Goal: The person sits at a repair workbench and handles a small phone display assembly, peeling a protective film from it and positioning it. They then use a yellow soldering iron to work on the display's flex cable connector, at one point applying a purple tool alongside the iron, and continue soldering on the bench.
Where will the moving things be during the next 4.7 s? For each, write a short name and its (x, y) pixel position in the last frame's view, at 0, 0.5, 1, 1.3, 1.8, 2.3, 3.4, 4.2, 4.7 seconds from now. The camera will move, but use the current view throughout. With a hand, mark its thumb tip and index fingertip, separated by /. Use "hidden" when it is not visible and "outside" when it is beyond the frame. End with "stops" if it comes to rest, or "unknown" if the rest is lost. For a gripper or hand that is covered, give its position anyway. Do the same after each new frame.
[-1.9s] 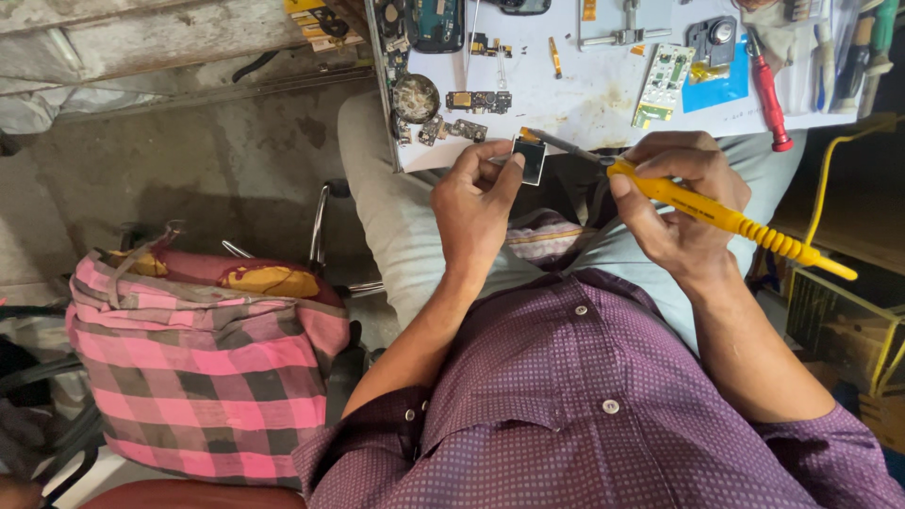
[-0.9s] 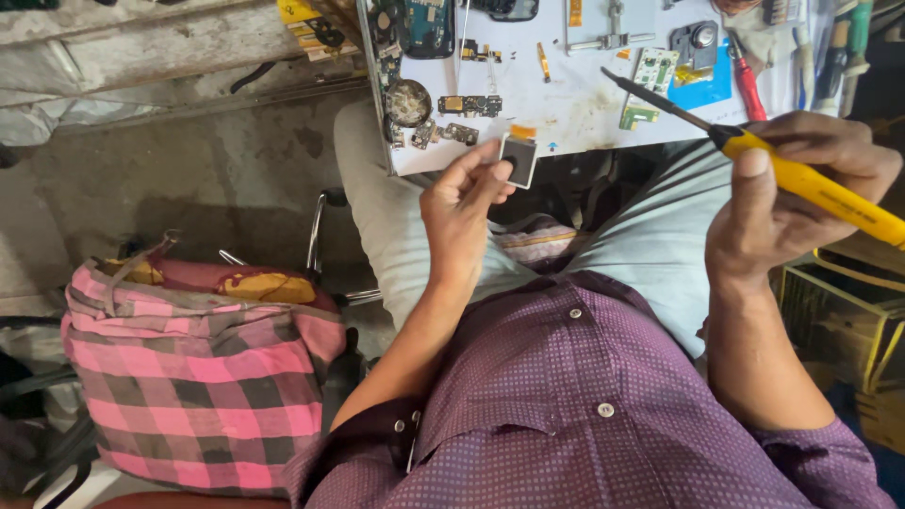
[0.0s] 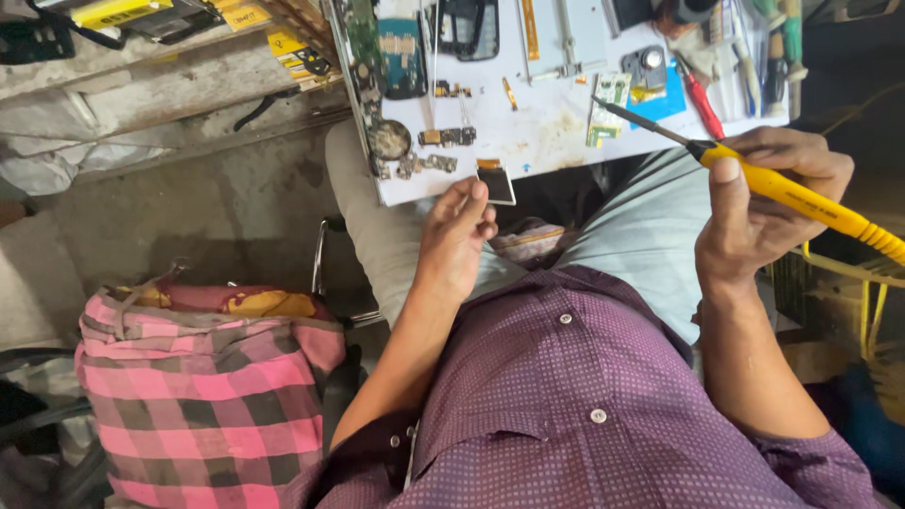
yellow soldering iron: (775, 185) (769, 206) (772, 210) (761, 211) (709, 206) (706, 196) (704, 194) (708, 192) (772, 208)
small phone display with orange flex cable: (495, 184) (497, 230) (509, 222) (539, 182) (551, 166) stops
left hand: (480, 191)/(481, 188) (481, 237)/(484, 231) (492, 226)/(492, 221) (526, 191)/(518, 175) (543, 175)/(534, 163) stops
right hand: (721, 157)/(769, 165) (717, 178)/(763, 187) (721, 186)/(769, 190) (709, 188)/(755, 188) (653, 186)/(689, 175) (648, 175)/(682, 165) (645, 172)/(680, 162) (659, 169)/(698, 161) (733, 182)/(773, 183)

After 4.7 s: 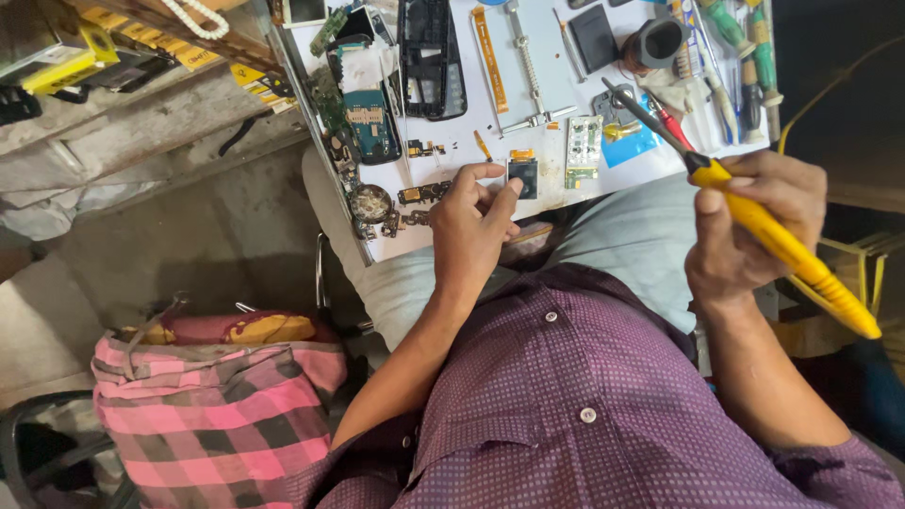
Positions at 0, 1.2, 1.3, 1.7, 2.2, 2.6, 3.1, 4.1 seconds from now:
yellow soldering iron: (742, 209) (521, 214) (515, 212) (489, 202) (491, 203) (494, 200) (505, 201) (508, 200)
purple flux paste tube: (682, 45) (682, 45) (682, 45) (682, 45) (688, 49) (778, 45) (615, 180) (599, 181)
left hand: (516, 185)/(504, 174) (525, 224)/(539, 197) (518, 221)/(530, 193) (492, 210)/(502, 178) (495, 209)/(503, 178) (499, 208)/(504, 177) (508, 209)/(516, 183) (514, 208)/(521, 185)
right hand: (701, 185)/(742, 183) (612, 343)/(594, 318) (642, 311)/(631, 293) (691, 125)/(696, 105) (696, 115)/(684, 95) (780, 104)/(787, 96) (644, 215)/(646, 192) (626, 213)/(620, 195)

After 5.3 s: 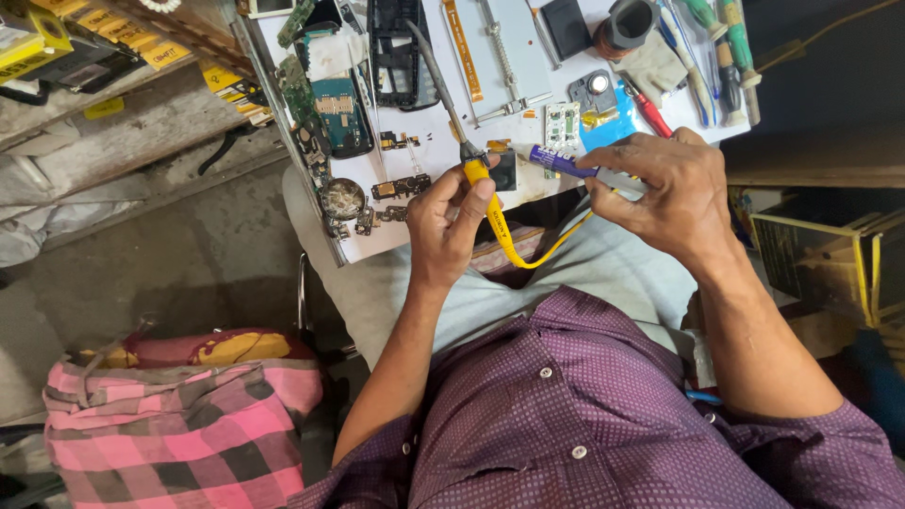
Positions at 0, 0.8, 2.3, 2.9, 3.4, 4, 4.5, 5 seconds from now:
yellow soldering iron: (481, 180) (480, 181) (480, 176) (482, 176) (480, 179) (585, 168) (694, 204) (795, 115)
purple flux paste tube: (566, 164) (572, 165) (568, 166) (641, 131) outside outside stops
left hand: (486, 185)/(491, 163) (485, 186)/(491, 164) (487, 182)/(490, 159) (487, 183)/(491, 161) (487, 185)/(493, 161) (592, 189)/(592, 178) (698, 224)/(705, 215) (495, 203)/(474, 172)
right hand: (594, 184)/(588, 163) (603, 182)/(595, 164) (598, 195)/(590, 172) (673, 158)/(683, 134) (683, 56)/(683, 23) (546, 302)/(556, 261) (687, 258)/(729, 209) (759, 120)/(795, 97)

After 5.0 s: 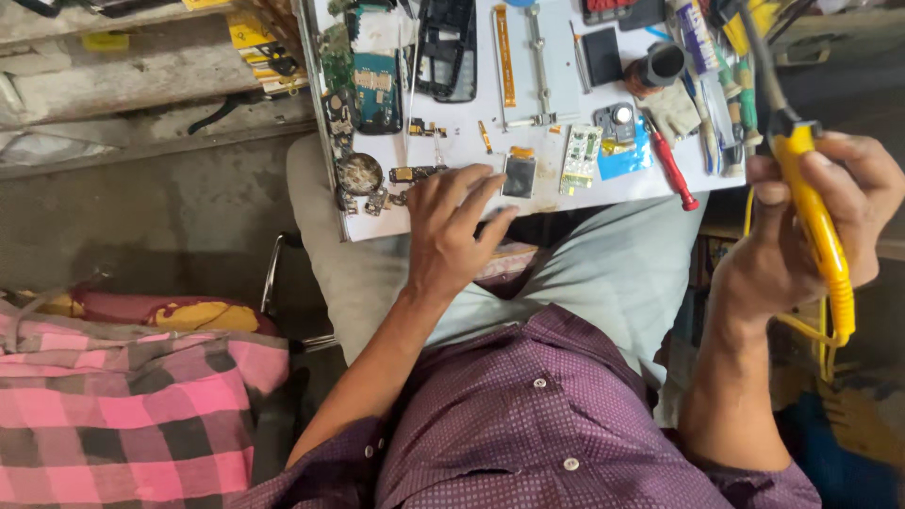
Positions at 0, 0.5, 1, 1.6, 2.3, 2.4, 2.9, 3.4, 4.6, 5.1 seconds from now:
yellow soldering iron: (806, 177) (772, 176) (676, 172) (671, 173) (668, 175) (668, 176) (669, 172) (670, 170) (665, 168) (662, 170)
right hand: (773, 175)/(808, 161) (744, 165)/(786, 154) (632, 159)/(672, 150) (624, 160)/(659, 156) (622, 164)/(656, 160) (623, 164)/(655, 159) (624, 161)/(655, 156) (626, 161)/(657, 153) (621, 159)/(654, 152) (617, 161)/(650, 154)

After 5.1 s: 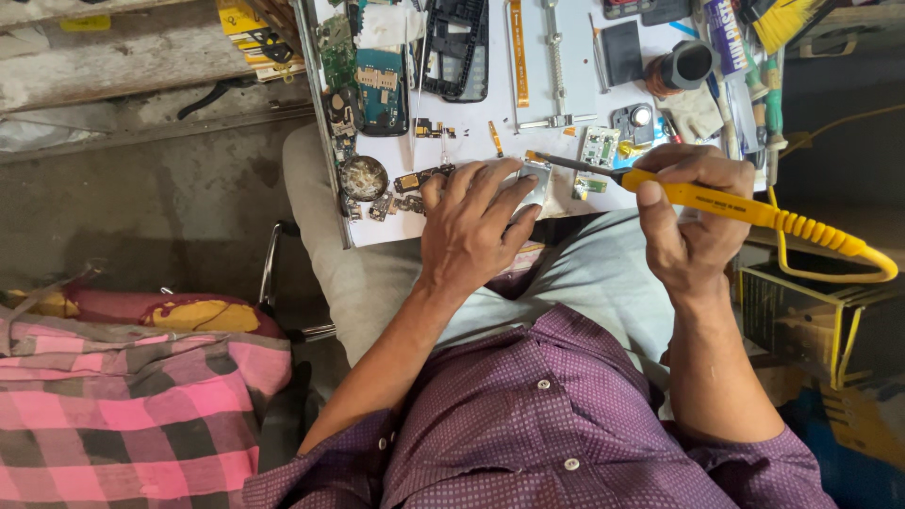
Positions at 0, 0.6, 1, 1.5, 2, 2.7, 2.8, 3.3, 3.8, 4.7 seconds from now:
yellow soldering iron: (692, 195) (688, 193) (687, 191) (757, 208) (822, 267) (815, 277) (815, 276) (822, 283) (847, 281) (825, 280)
small phone display with orange flex cable: (533, 181) (534, 181) (533, 180) (535, 179) (551, 188) (560, 190) (562, 188) (562, 191) (565, 135) (564, 134)
left hand: (535, 211)/(528, 181) (535, 209)/(528, 179) (535, 210)/(528, 180) (537, 210)/(531, 180) (553, 217)/(537, 175) (563, 203)/(544, 173) (566, 203)/(547, 172) (569, 204)/(556, 175) (569, 137)/(559, 94) (569, 133)/(551, 92)
right hand: (643, 182)/(678, 176) (641, 181)/(675, 174) (639, 180)/(673, 172) (712, 183)/(757, 180) (804, 247)/(833, 251) (793, 258)/(817, 258) (794, 258)/(817, 259) (802, 264)/(826, 263) (834, 269)/(848, 263) (810, 266)/(823, 262)

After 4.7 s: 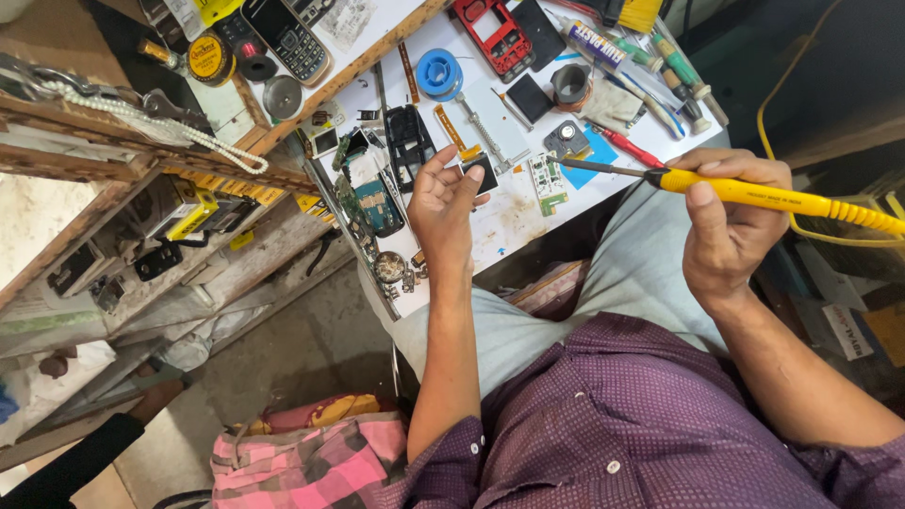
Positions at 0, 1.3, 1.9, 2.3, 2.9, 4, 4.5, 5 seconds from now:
yellow soldering iron: (724, 189) (715, 182) (643, 237) (626, 243) (612, 253) stops
small phone display with orange flex cable: (479, 173) (472, 213) (470, 212) (474, 221) (469, 233) (467, 228) (469, 234) hidden
left hand: (477, 171)/(457, 150) (478, 216)/(462, 218) (477, 223)/(461, 202) (482, 228)/(465, 209) (476, 233)/(467, 222) stops
right hand: (697, 185)/(719, 175) (691, 179)/(712, 170) (607, 239)/(637, 212) (591, 247)/(615, 223) (577, 255)/(596, 236) stops

